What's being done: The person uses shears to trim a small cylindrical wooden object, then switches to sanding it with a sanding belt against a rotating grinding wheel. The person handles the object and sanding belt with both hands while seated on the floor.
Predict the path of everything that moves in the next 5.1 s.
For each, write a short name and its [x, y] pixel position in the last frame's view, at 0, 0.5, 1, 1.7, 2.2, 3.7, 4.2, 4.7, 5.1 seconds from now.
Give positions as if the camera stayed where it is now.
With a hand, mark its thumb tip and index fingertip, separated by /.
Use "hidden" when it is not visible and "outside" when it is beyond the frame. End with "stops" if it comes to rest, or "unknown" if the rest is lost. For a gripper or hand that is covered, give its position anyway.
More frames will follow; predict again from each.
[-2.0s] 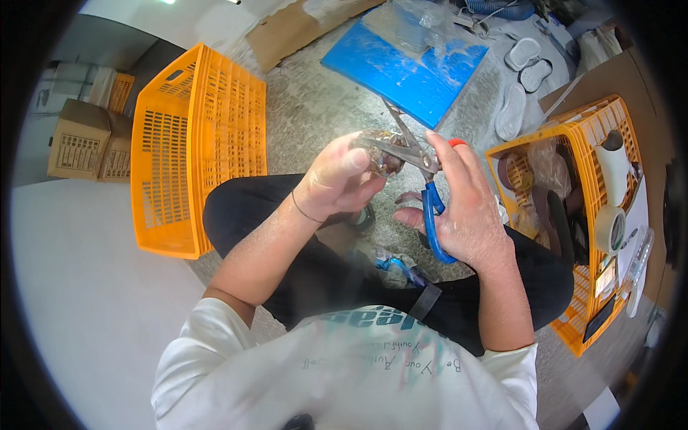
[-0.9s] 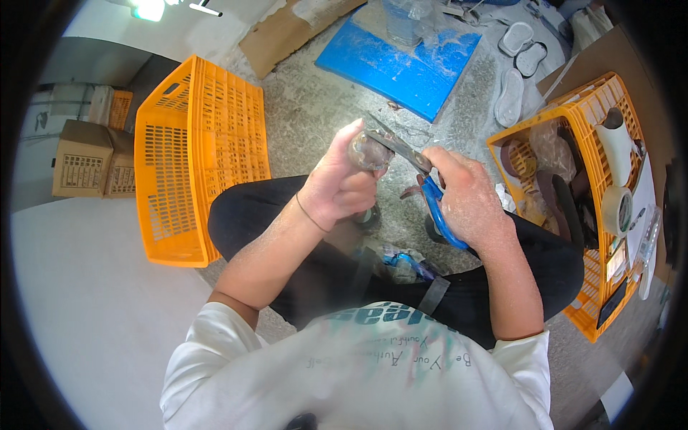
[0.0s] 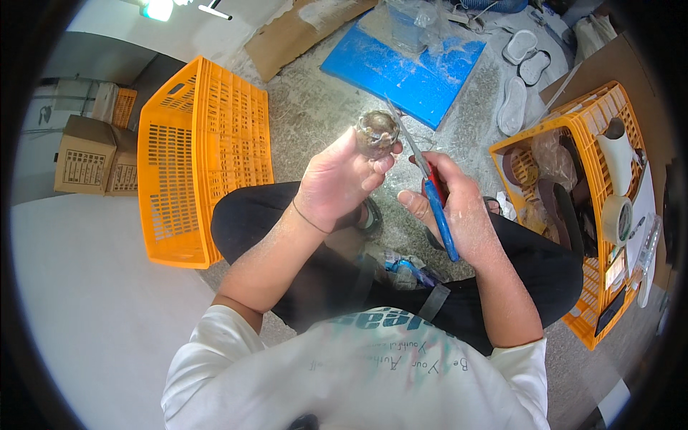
shears with blue and red handles: [426, 175] [426, 175] [425, 175] [417, 188] [410, 186] [419, 180] [417, 180] [428, 175] [417, 184]
small cylindrical sanding drum with shaft: [376, 133] [378, 130] [379, 134] [368, 146] [361, 142] [362, 136] [369, 142] [376, 139] [362, 148]
left hand: [347, 127]/[379, 122] [359, 138]/[384, 120] [383, 155]/[388, 121] [382, 153]/[349, 133] [383, 150]/[343, 131] [388, 151]/[344, 125] [389, 161]/[354, 122] [392, 162]/[365, 103] [395, 161]/[363, 116]
right hand: [399, 197]/[419, 164] [400, 197]/[424, 164] [400, 196]/[423, 163] [394, 207]/[418, 185] [380, 217]/[414, 174] [402, 191]/[419, 178] [396, 207]/[426, 165] [405, 199]/[433, 150] [396, 211]/[424, 172]

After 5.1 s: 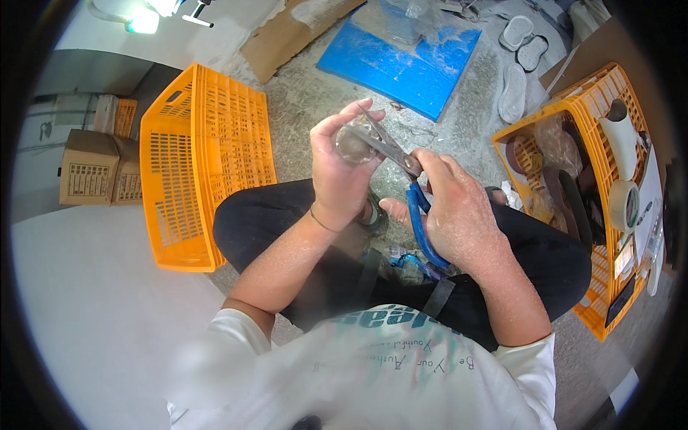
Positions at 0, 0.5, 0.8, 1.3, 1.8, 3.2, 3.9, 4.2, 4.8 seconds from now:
shears with blue and red handles: [414, 177] [414, 180] [414, 175] [424, 169] [422, 173] [416, 174] [417, 168] [420, 167] [451, 148]
small cylindrical sanding drum with shaft: [356, 144] [357, 148] [357, 138] [365, 126] [364, 131] [364, 132] [365, 128] stops
left hand: [390, 155]/[354, 112] [395, 154]/[357, 121] [382, 151]/[353, 109] [379, 155]/[354, 97] [382, 154]/[359, 112] [378, 149]/[343, 124] [379, 147]/[344, 120] [377, 146]/[345, 117] [371, 149]/[350, 110]
right hand: [394, 206]/[420, 165] [395, 202]/[420, 170] [393, 203]/[420, 156] [403, 197]/[432, 153] [396, 207]/[430, 164] [390, 205]/[422, 174] [421, 184]/[431, 175] [413, 179]/[419, 179] [432, 163]/[437, 161]

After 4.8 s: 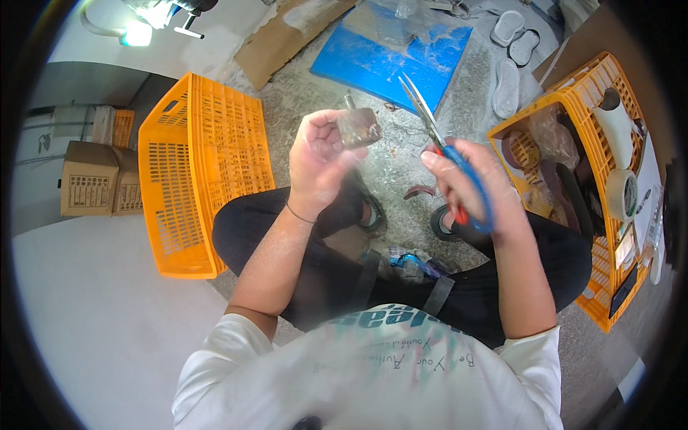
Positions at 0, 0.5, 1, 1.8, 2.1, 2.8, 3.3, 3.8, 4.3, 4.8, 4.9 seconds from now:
shears with blue and red handles: [443, 146] [412, 167] [414, 166] [416, 163] [415, 165] [411, 170] [412, 165] [414, 169] [414, 168] [423, 162] [415, 163]
small cylindrical sanding drum with shaft: [358, 128] [354, 125] [356, 124] [347, 116] [349, 122] [349, 122] [348, 121] [353, 125] [355, 123] [337, 113] [342, 118]
left hand: [364, 151]/[342, 113] [362, 150]/[339, 108] [364, 148]/[337, 110] [357, 138]/[332, 102] [352, 145]/[333, 105] [356, 142]/[334, 108] [357, 142]/[333, 108] [359, 145]/[340, 110] [357, 143]/[342, 111] [341, 136]/[320, 101] [348, 143]/[325, 103]
right hand: [424, 162]/[430, 159] [385, 201]/[420, 165] [388, 189]/[414, 178] [388, 184]/[417, 158] [395, 183]/[423, 160] [391, 191]/[421, 180] [386, 190]/[418, 168] [396, 189]/[425, 176] [392, 189]/[405, 192] [388, 188]/[420, 152] [388, 193]/[418, 151]

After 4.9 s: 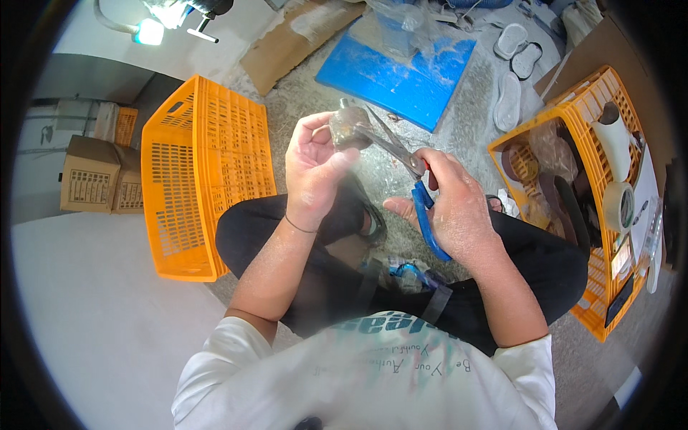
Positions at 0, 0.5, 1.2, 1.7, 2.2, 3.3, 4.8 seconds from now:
shears with blue and red handles: [418, 175] [419, 181] [429, 172] [413, 180] [412, 189] [416, 177] [417, 190]
small cylindrical sanding drum with shaft: [349, 129] [362, 139] [356, 133] [358, 137] [359, 144] [361, 144] [351, 140]
left hand: [354, 154]/[333, 113] [363, 157]/[352, 123] [345, 151]/[351, 113] [363, 159]/[339, 120] [369, 163]/[346, 133] [376, 164]/[354, 120] [368, 155]/[340, 119]
right hand: [391, 204]/[421, 164] [401, 196]/[426, 176] [394, 195]/[419, 173] [384, 220]/[420, 174] [387, 214]/[417, 192] [388, 212]/[427, 157] [405, 202]/[426, 196]

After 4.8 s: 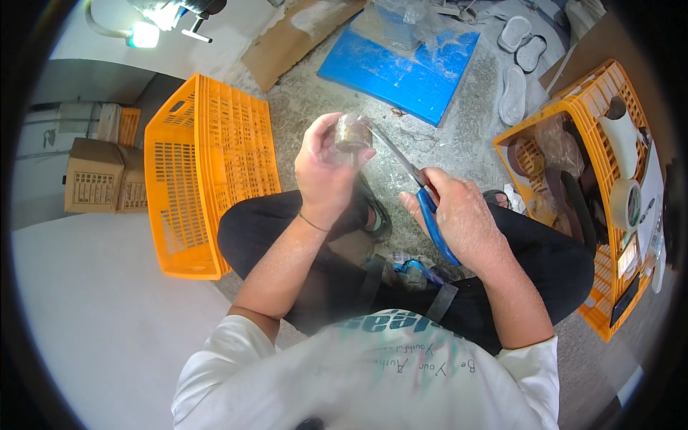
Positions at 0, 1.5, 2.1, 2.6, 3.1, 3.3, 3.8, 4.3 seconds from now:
shears with blue and red handles: [420, 186] [432, 166] [416, 188] [419, 188] [424, 170] [424, 173] [432, 180] [427, 181]
small cylindrical sanding drum with shaft: [353, 135] [393, 172] [338, 130] [356, 153] [356, 133] [358, 142] [359, 146] [346, 143]
left hand: [370, 150]/[340, 114] [373, 162]/[368, 132] [351, 147]/[321, 109] [360, 155]/[340, 125] [337, 144]/[362, 116] [329, 140]/[368, 127] [331, 135]/[372, 140] [311, 124]/[351, 127]
right hand: [408, 199]/[430, 192] [415, 171]/[432, 193] [396, 210]/[422, 178] [402, 200]/[420, 192] [398, 200]/[428, 136] [403, 202]/[428, 138] [416, 203]/[438, 172] [420, 196]/[431, 167]

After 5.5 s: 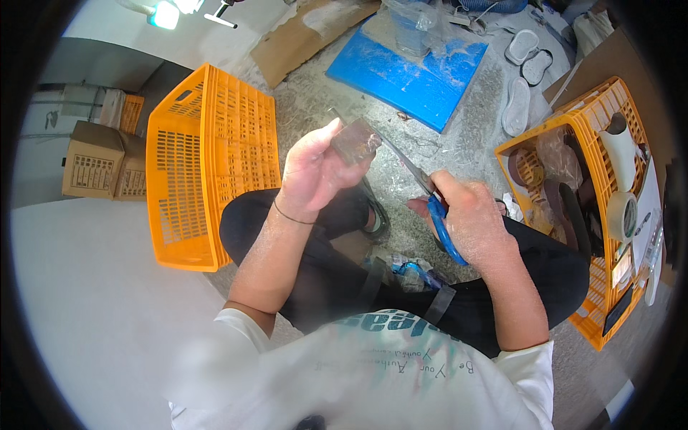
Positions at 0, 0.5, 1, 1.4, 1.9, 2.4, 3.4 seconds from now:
shears with blue and red handles: [431, 191] [429, 189] [423, 184] [424, 186] [420, 182] [425, 177] [431, 177]
small cylindrical sanding drum with shaft: [355, 141] [351, 142] [357, 140] [369, 148] [371, 146] [372, 133] [376, 136]
left hand: [318, 117]/[356, 120] [320, 117]/[356, 121] [324, 115]/[362, 120] [340, 126]/[375, 136] [343, 125]/[378, 136] [357, 136]/[375, 123] [375, 146]/[374, 116]
right hand: [413, 205]/[439, 190] [408, 210]/[432, 178] [396, 220]/[428, 175] [397, 220]/[432, 182] [392, 213]/[428, 168] [389, 213]/[429, 156] [397, 202]/[428, 178]

